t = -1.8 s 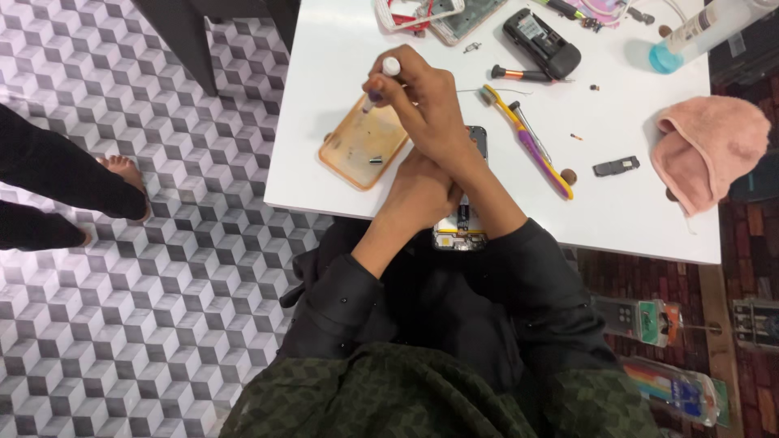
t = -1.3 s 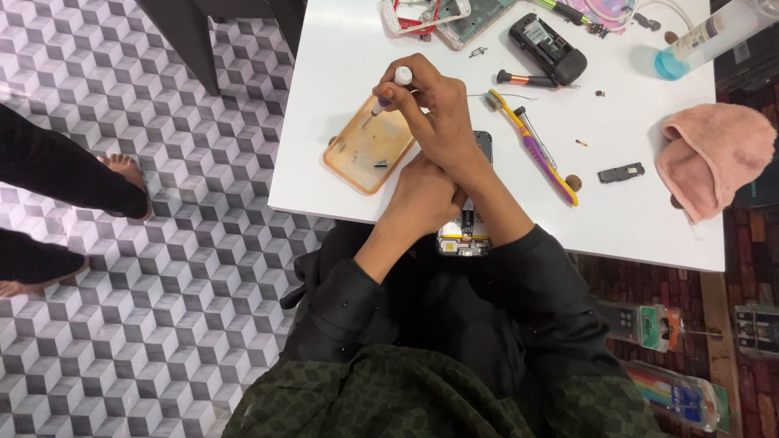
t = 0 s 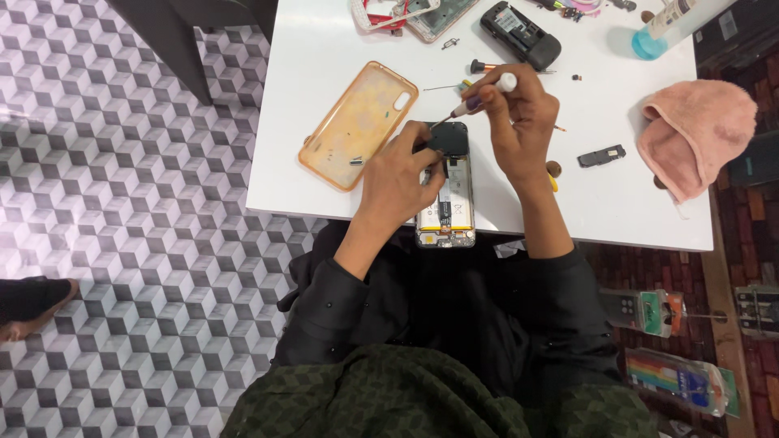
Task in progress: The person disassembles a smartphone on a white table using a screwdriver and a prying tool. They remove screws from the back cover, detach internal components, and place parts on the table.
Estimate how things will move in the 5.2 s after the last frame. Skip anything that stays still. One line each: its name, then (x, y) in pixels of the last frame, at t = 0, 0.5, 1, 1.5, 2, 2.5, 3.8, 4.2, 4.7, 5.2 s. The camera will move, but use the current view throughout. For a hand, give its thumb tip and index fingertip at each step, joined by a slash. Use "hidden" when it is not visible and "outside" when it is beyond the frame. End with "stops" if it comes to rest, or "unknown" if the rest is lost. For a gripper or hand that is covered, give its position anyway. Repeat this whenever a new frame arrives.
purple and white precision screwdriver: (472, 103) (475, 109) (474, 110) (474, 112) (471, 112) (469, 113) (467, 106) (460, 95) (469, 87) (470, 85)
right hand: (484, 88)/(485, 83) (483, 91)/(482, 92) (481, 93)/(483, 92) (479, 93)/(482, 92) (477, 96)/(480, 94) (472, 97)/(477, 94) (459, 99)/(491, 83) (451, 98)/(478, 67) (460, 85)/(492, 52) (462, 83)/(493, 49)

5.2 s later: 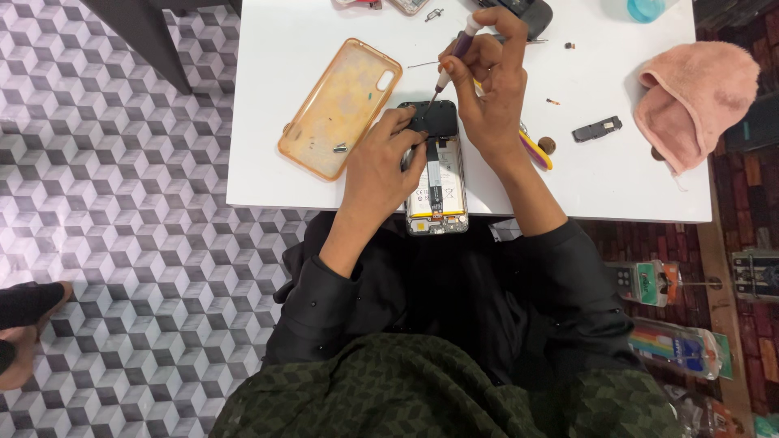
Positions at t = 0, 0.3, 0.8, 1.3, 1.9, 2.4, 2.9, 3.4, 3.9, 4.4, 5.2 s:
purple and white precision screwdriver: (453, 60) (440, 71) (439, 73) (442, 62) (310, 92) (319, 95) (320, 94) (406, 51) (461, 74) stops
left hand: (423, 146)/(422, 138) (422, 147)/(421, 139) (422, 146)/(422, 136) (422, 148)/(420, 139) (426, 155)/(416, 153) (425, 161)/(411, 168) (425, 162)/(411, 166) (426, 151)/(422, 135) (421, 137)/(404, 120) (415, 133)/(405, 127) (414, 131)/(406, 133)
right hand: (445, 57)/(475, 19) (432, 78)/(456, 40) (433, 92)/(461, 52) (428, 90)/(473, 42) (314, 102)/(320, 49) (322, 110)/(328, 58) (326, 110)/(331, 55) (396, 62)/(445, 20) (453, 85)/(505, 41) stops

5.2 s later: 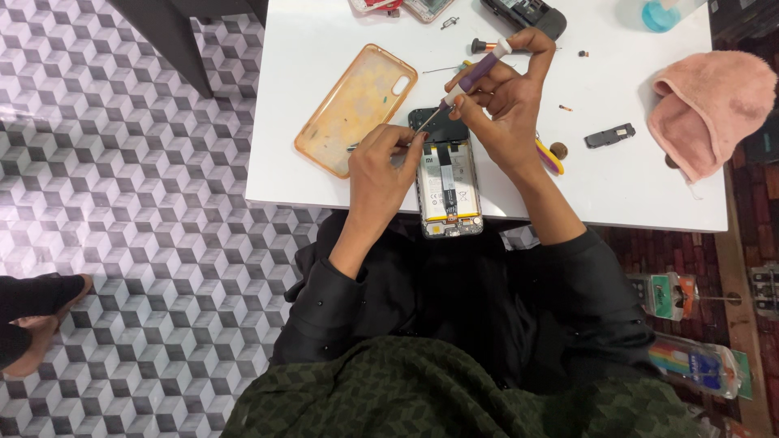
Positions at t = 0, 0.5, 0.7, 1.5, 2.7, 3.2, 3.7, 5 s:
right hand: (458, 96)/(507, 50) (458, 97)/(507, 54) (457, 98)/(508, 54) (454, 100)/(507, 55) (458, 85)/(496, 30) (454, 89)/(490, 34) (453, 91)/(488, 34) (436, 118)/(484, 60)

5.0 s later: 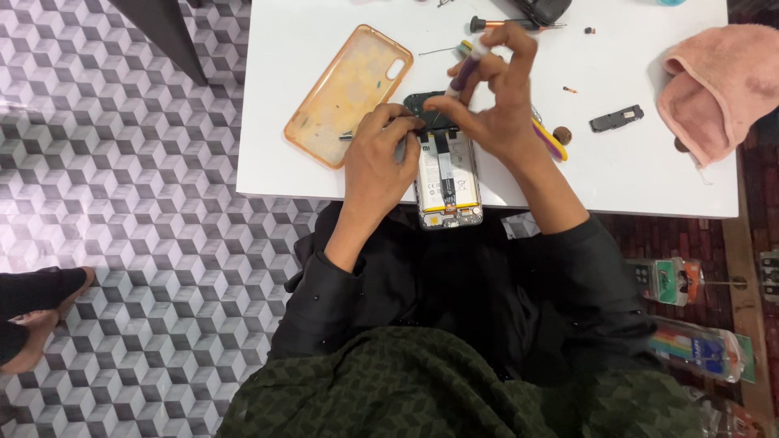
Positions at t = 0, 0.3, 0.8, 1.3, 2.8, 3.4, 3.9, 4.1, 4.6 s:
purple and white precision screwdriver: (461, 77) (441, 81) (458, 79) (442, 85) (312, 91) (316, 90) (386, 53) (482, 36) (504, 56)
left hand: (412, 134)/(417, 126) (411, 134)/(417, 125) (415, 135)/(421, 126) (413, 139)/(417, 122) (423, 143)/(416, 109) (419, 154)/(418, 110) (427, 148)/(424, 129) (433, 150)/(433, 111) (439, 147)/(442, 109)
right hand: (430, 103)/(480, 40) (427, 105)/(459, 58) (433, 100)/(474, 47) (424, 101)/(458, 55) (320, 109)/(322, 55) (321, 108)/(329, 52) (379, 80)/(432, 18) (466, 53)/(534, 9) (490, 73)/(543, 30)

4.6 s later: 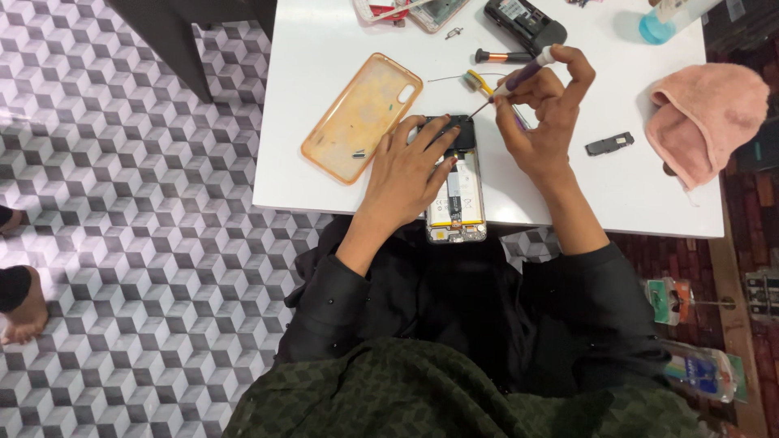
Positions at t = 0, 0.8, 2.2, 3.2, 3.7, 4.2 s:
purple and white precision screwdriver: (514, 82) (505, 85) (483, 77) (480, 84) (592, 55) (634, 145)
left hand: (451, 164)/(455, 128) (451, 162)/(456, 128) (452, 163)/(457, 128) (449, 162)/(454, 130) (467, 187)/(467, 145) (474, 237)/(479, 159)
right hand: (500, 96)/(551, 59) (491, 100)/(541, 64) (465, 87)/(497, 39) (469, 98)/(504, 62) (572, 66)/(631, 37) (621, 156)/(627, 139)

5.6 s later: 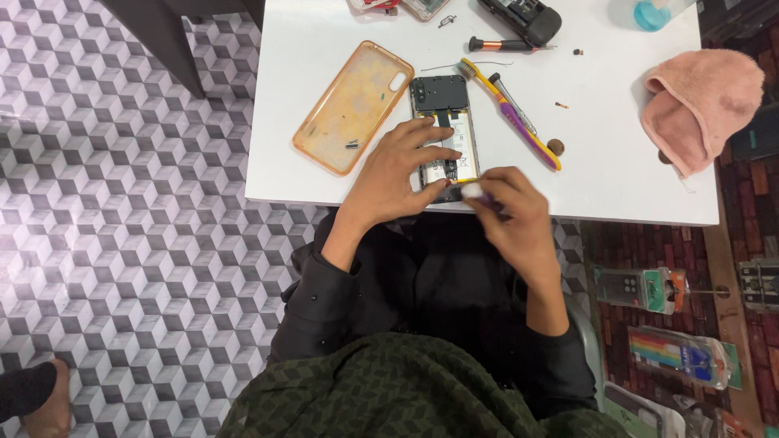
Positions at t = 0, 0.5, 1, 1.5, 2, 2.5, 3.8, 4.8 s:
purple and white precision screwdriver: (489, 198) (481, 250) (475, 258) (482, 258) (471, 153) (368, 82) (553, 173) (550, 180)
left hand: (444, 185)/(456, 159) (447, 191)/(461, 162) (442, 194)/(457, 190) (439, 195)/(454, 185) (454, 199)/(452, 188) (442, 203)/(449, 191) (450, 202)/(446, 200) (451, 203)/(453, 197)
right hand: (471, 200)/(475, 182) (460, 226)/(460, 201) (453, 248)/(461, 196) (452, 247)/(458, 197) (456, 161)/(456, 147) (351, 84)/(356, 77) (559, 159)/(549, 166) (552, 168)/(544, 177)

